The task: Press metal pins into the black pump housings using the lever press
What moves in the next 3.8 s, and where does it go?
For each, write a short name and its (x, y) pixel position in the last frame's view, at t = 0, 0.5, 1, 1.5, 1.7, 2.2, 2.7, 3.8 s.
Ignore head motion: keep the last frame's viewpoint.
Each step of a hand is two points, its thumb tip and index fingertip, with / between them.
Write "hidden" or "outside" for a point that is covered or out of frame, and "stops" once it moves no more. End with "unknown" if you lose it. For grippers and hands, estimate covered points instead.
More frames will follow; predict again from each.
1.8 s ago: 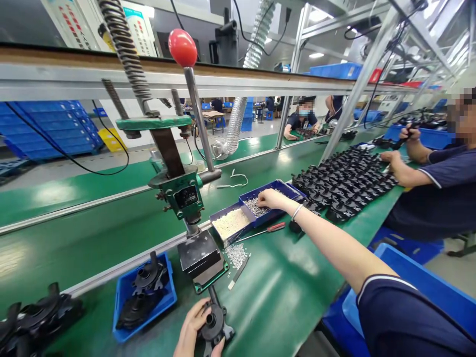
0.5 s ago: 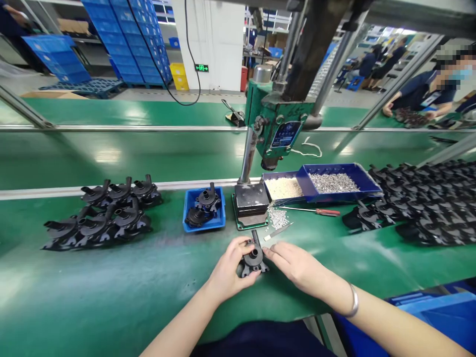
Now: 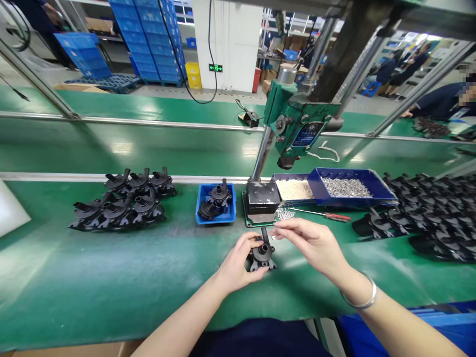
black pump housing: (263, 253) (252, 258) (261, 253) stops
left hand: (265, 270)/(263, 244) (262, 271)/(248, 228) (266, 271)/(248, 228) (261, 265)/(248, 228) (261, 265)/(247, 229) (264, 270)/(249, 230) (265, 271)/(252, 230) (265, 270)/(253, 230)
right hand: (282, 232)/(275, 225) (256, 251)/(250, 253) (275, 238)/(265, 226) (327, 185)/(331, 189) (336, 172)/(340, 179) (258, 234)/(260, 238) (298, 209)/(290, 198) (271, 264)/(263, 260)

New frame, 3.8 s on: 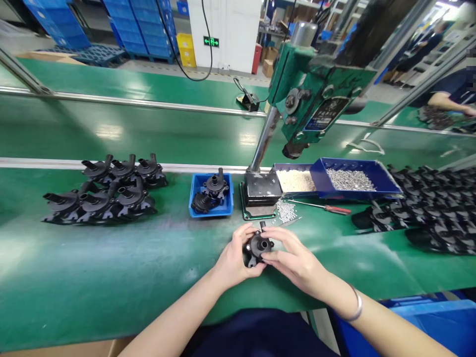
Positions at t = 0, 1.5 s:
left hand: (263, 265)/(251, 225) (257, 265)/(262, 240)
right hand: (270, 261)/(262, 258) (280, 272)/(266, 264)

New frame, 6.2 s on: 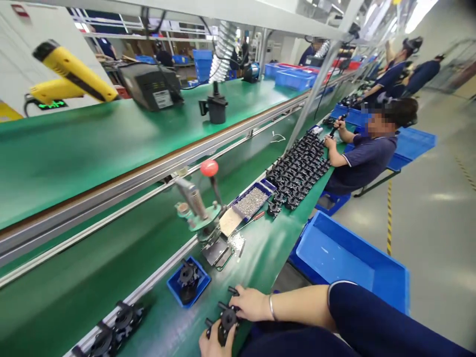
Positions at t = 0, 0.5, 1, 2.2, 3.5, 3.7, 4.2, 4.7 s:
row of black pump housings: (227, 320) (275, 237) (283, 225) hidden (290, 219) stops
row of black pump housings: (108, 334) hidden hidden (120, 335) (256, 257) (259, 240) (260, 229) (263, 226)
left hand: (235, 317)/(229, 312) (280, 237)/(275, 232) (290, 231)/(284, 219) (100, 355)/(90, 349) (257, 265)/(251, 258) (261, 247)/(254, 241) (262, 232)/(254, 229) (262, 231)/(255, 226)
right hand: (237, 319)/(232, 307) (287, 231)/(279, 221) (293, 213)/(291, 205) (134, 334)/(121, 315) (264, 255)/(260, 249) (266, 238)/(263, 232) (267, 224)/(264, 218) (274, 218)/(268, 214)

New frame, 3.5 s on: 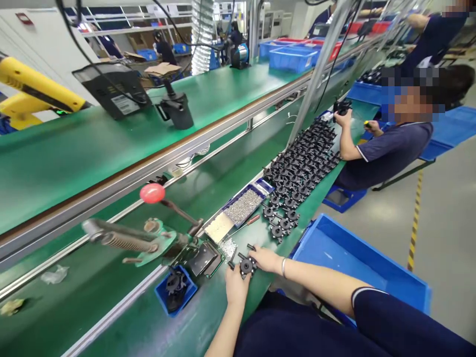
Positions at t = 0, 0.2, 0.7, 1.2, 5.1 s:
row of black pump housings: (246, 265) (252, 246) (254, 233) (256, 230) (249, 236)
left hand: (246, 275)/(241, 266) (252, 255)/(246, 248) (254, 239)/(247, 234) (254, 238)/(248, 232) (165, 276)/(163, 270)
right hand: (254, 265)/(250, 257) (257, 245)/(255, 239) (260, 230)/(258, 224) (266, 225)/(261, 219) (211, 282)/(213, 275)

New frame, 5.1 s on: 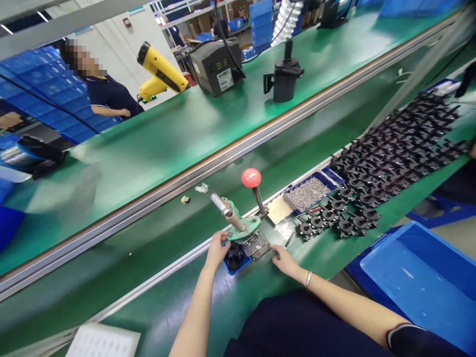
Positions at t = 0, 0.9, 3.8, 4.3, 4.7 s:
round black pump housing: (234, 261) (232, 252) (256, 285) stops
small white pin: hidden hidden (308, 235) (260, 314) (244, 326)
left hand: (230, 238)/(227, 233) (234, 252)/(229, 246) unknown
right hand: (267, 254)/(267, 249) (300, 246)/(295, 245) (312, 232)/(310, 232) (263, 320)/(269, 316) (246, 330)/(255, 334)

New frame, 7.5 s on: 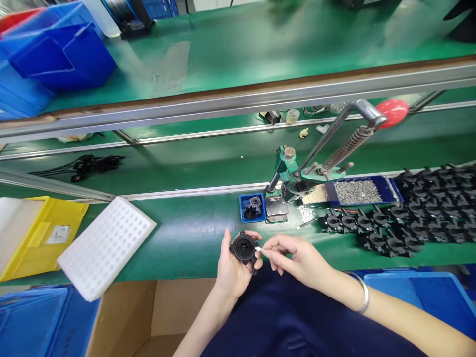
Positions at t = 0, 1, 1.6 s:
round black pump housing: (244, 248) (245, 245) (253, 233)
left hand: (231, 229)/(254, 235) (234, 240)/(247, 233) (248, 226)/(254, 226)
right hand: (264, 253)/(264, 258) (258, 255)/(259, 262) (252, 239)/(256, 233)

